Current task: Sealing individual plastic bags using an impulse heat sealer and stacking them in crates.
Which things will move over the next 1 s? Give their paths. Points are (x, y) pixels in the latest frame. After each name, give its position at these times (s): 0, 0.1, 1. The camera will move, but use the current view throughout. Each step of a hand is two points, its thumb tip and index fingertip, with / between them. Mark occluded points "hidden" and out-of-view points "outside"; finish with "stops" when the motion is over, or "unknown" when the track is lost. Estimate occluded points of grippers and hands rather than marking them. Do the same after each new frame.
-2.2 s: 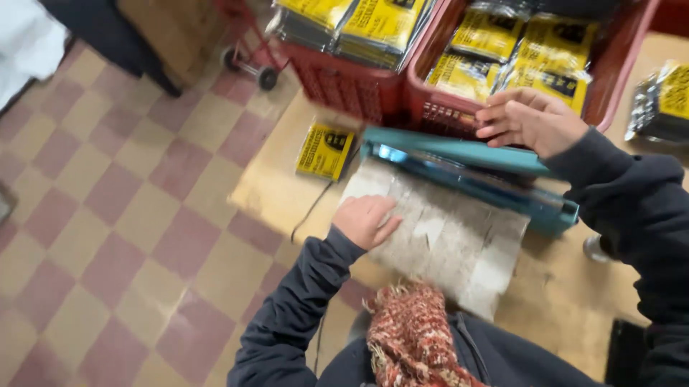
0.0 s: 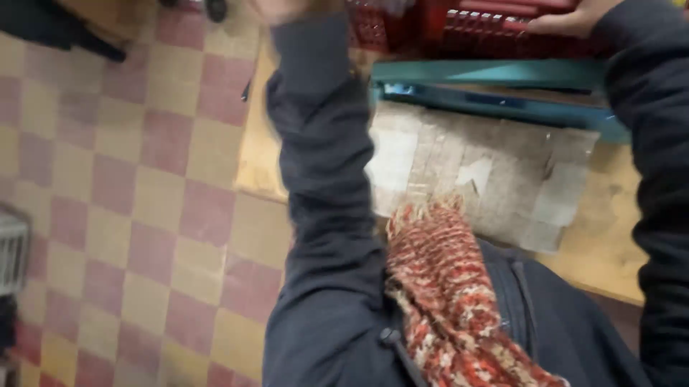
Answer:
stack of yellow bag packets: hidden (236, 44) (342, 108)
right hand: (541, 27)/(550, 8) (529, 35)/(540, 15) (568, 55)/(587, 27)

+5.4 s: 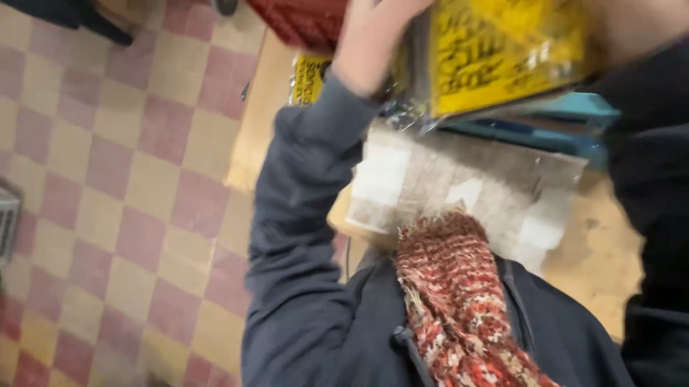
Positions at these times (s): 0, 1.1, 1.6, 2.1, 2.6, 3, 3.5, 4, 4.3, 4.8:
teal impulse heat sealer: (544, 120) (544, 120) (544, 120) (544, 120) (544, 120) (544, 120) (544, 120) (544, 120) (544, 120) (426, 76)
stack of yellow bag packets: (501, 56) (352, 153) (245, 162) stops
yellow garbage bag packet: hidden (319, 138) (318, 119) (318, 119) (318, 119) (223, 132) (267, 150) (336, 173) (365, 175) (388, 139)
left hand: (406, 7)/outside (316, 168)/(315, 163) (325, 279)/(325, 275) (317, 267)/(331, 276) (244, 130)/(238, 128) (230, 87)/(224, 84) (268, 154)/(264, 150) (301, 159)/(293, 158) (336, 136)/(333, 134) (365, 98)/(361, 98)
right hand: (512, 27)/(518, 34) (384, 191)/(409, 153) (485, 324)/(481, 316) (457, 294)/(457, 282) (479, 293)/(471, 279) (427, 202)/(425, 195) (363, 144)/(360, 112) (409, 165)/(409, 160) (430, 154)/(429, 148) (454, 71)/(476, 55)

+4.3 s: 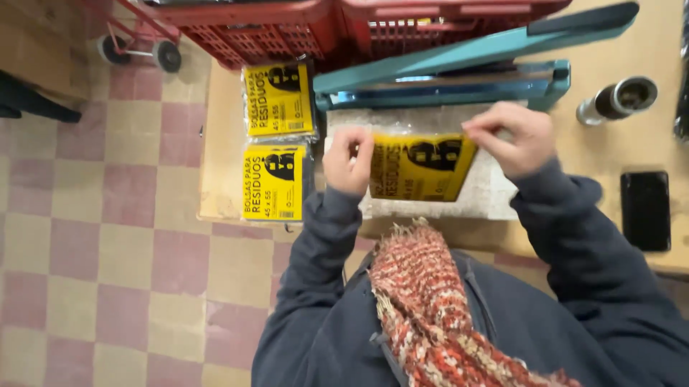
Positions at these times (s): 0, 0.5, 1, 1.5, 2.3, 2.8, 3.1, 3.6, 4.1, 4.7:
teal impulse heat sealer: (444, 70) (437, 71) (440, 79) (442, 75) (440, 96) (450, 92) (450, 92) (448, 92) (443, 103) (428, 110)
yellow garbage bag packet: (420, 166) (410, 137) (416, 130) (419, 144) (419, 144) (426, 148) (427, 143) (426, 145) (425, 145) (411, 150)
left hand: (370, 140)/(366, 140) (374, 106)/(369, 107) (388, 120)/(372, 105) (347, 126)/(327, 113) (379, 136)/(354, 122) (388, 119)/(379, 116) (385, 119)/(377, 120) (381, 124)/(376, 123) (383, 121)/(377, 124) (395, 179)/(383, 177)
right hand: (470, 137)/(468, 131) (464, 63)/(483, 43) (470, 80)/(492, 63) (504, 95)/(515, 88) (544, 106)/(540, 86) (461, 108)/(476, 103) (465, 105)/(477, 102) (441, 75)/(460, 65) (440, 87)/(454, 82) (423, 100)/(438, 88)

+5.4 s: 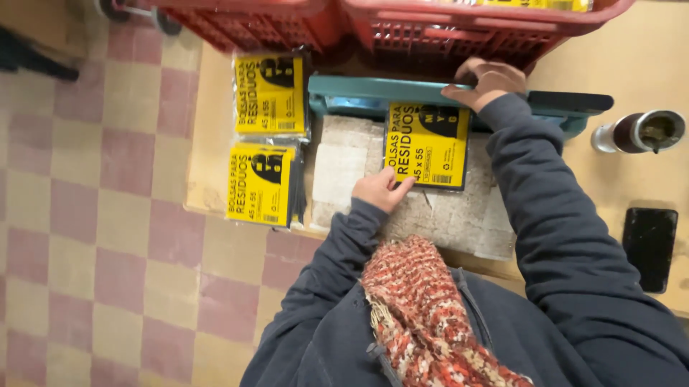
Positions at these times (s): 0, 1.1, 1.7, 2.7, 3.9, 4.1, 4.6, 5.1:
teal impulse heat sealer: (447, 99) (449, 105) (427, 97) (449, 85) stops
yellow garbage bag packet: (426, 145) (429, 148) (396, 147) (453, 181) (552, 208) (572, 211) stops
yellow garbage bag packet: (270, 95) (270, 95) (270, 95) (270, 95) (235, 85) (276, 117) (425, 146) (421, 135)
left hand: (412, 179)/(388, 190) (406, 135)/(390, 133) (359, 121)/(340, 116) (412, 139)/(412, 136) (216, 79)/(204, 82) (255, 132)/(237, 123) (391, 110)/(385, 108) (385, 103)/(375, 103)
right hand: (443, 94)/(461, 80) (445, 95)/(463, 84) (401, 89)/(419, 76) (477, 157)/(482, 147) (575, 186)/(583, 182) (445, 167)/(456, 138) (474, 105)/(476, 103) (451, 83)/(466, 87)

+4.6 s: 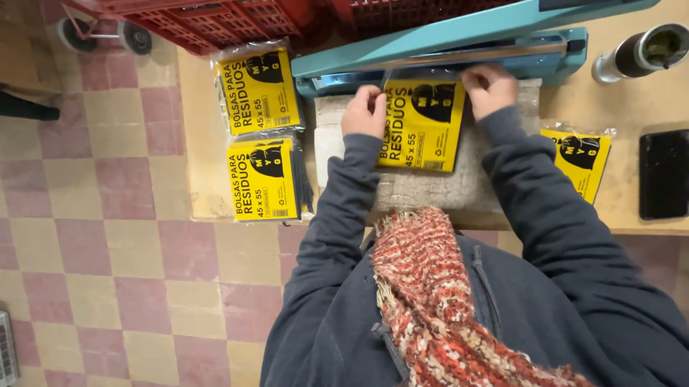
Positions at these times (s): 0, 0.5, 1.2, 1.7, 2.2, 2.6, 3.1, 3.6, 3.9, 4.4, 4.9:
teal impulse heat sealer: (444, 56) (444, 56) (436, 64) (441, 67) (441, 70) (445, 60) (451, 63) stops
yellow garbage bag packet: (422, 124) (416, 115) (418, 116) (420, 118) (420, 118) (420, 118) (425, 115) (622, 153) (598, 175) (589, 167) (592, 156)
yellow garbage bag packet: (263, 180) (263, 180) (263, 180) (263, 180) (260, 185) (260, 176) (297, 206) (403, 188) (458, 176) (451, 180) (445, 171)
left hand: (382, 96)/(375, 94) (376, 90)/(365, 93) (376, 99)/(367, 100) (244, 165)/(228, 167) (227, 176)/(224, 178) (231, 177)/(224, 170) (268, 200)/(263, 195) (348, 181)/(347, 177) (400, 166)/(399, 160) (402, 149)/(402, 145) (404, 141)/(403, 137)
right hand: (464, 75)/(466, 73) (436, 55)/(452, 56) (430, 59)/(440, 47) (441, 57)/(452, 51) (432, 61)/(443, 53) (443, 42)/(449, 39) (443, 111)/(469, 95) (655, 150)/(672, 139) (633, 170)/(643, 163) (609, 169)/(623, 175) (615, 157)/(628, 158)

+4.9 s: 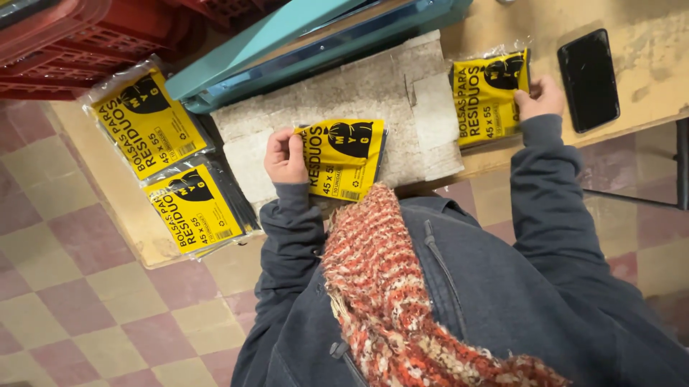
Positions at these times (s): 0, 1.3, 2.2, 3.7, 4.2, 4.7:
teal impulse heat sealer: (321, 45) (321, 45) (319, 35) (315, 40) (329, 21) (329, 21)
yellow garbage bag packet: (340, 159) (321, 104) (310, 103) (310, 103) (325, 87) (516, 96)
yellow garbage bag packet: (194, 209) (194, 209) (194, 209) (175, 212) (181, 218) (290, 163)
left hand: (296, 137)/(294, 133) (272, 87)/(265, 91) (231, 119)/(227, 128) (124, 210)/(116, 206) (143, 240)/(137, 241) (240, 177)/(234, 172)
right hand: (517, 90)/(529, 87) (340, 47)/(342, 41) (297, 40)/(307, 22) (297, 18)/(304, 7) (350, 54)/(364, 37) (556, 63)/(568, 53)

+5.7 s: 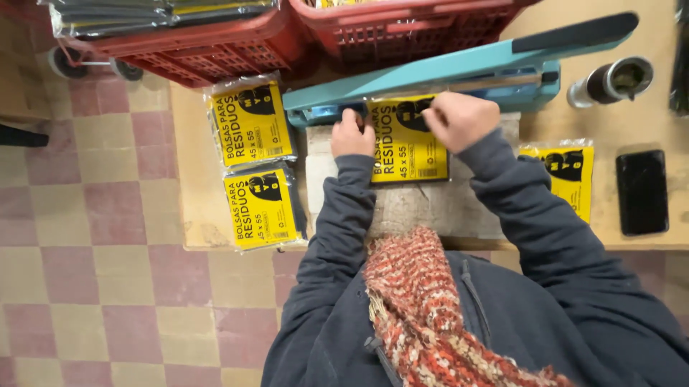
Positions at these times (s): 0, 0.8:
left hand: (368, 116)/(359, 121) (336, 125)/(327, 132)
right hand: (427, 108)/(441, 110) (408, 84)/(423, 74)

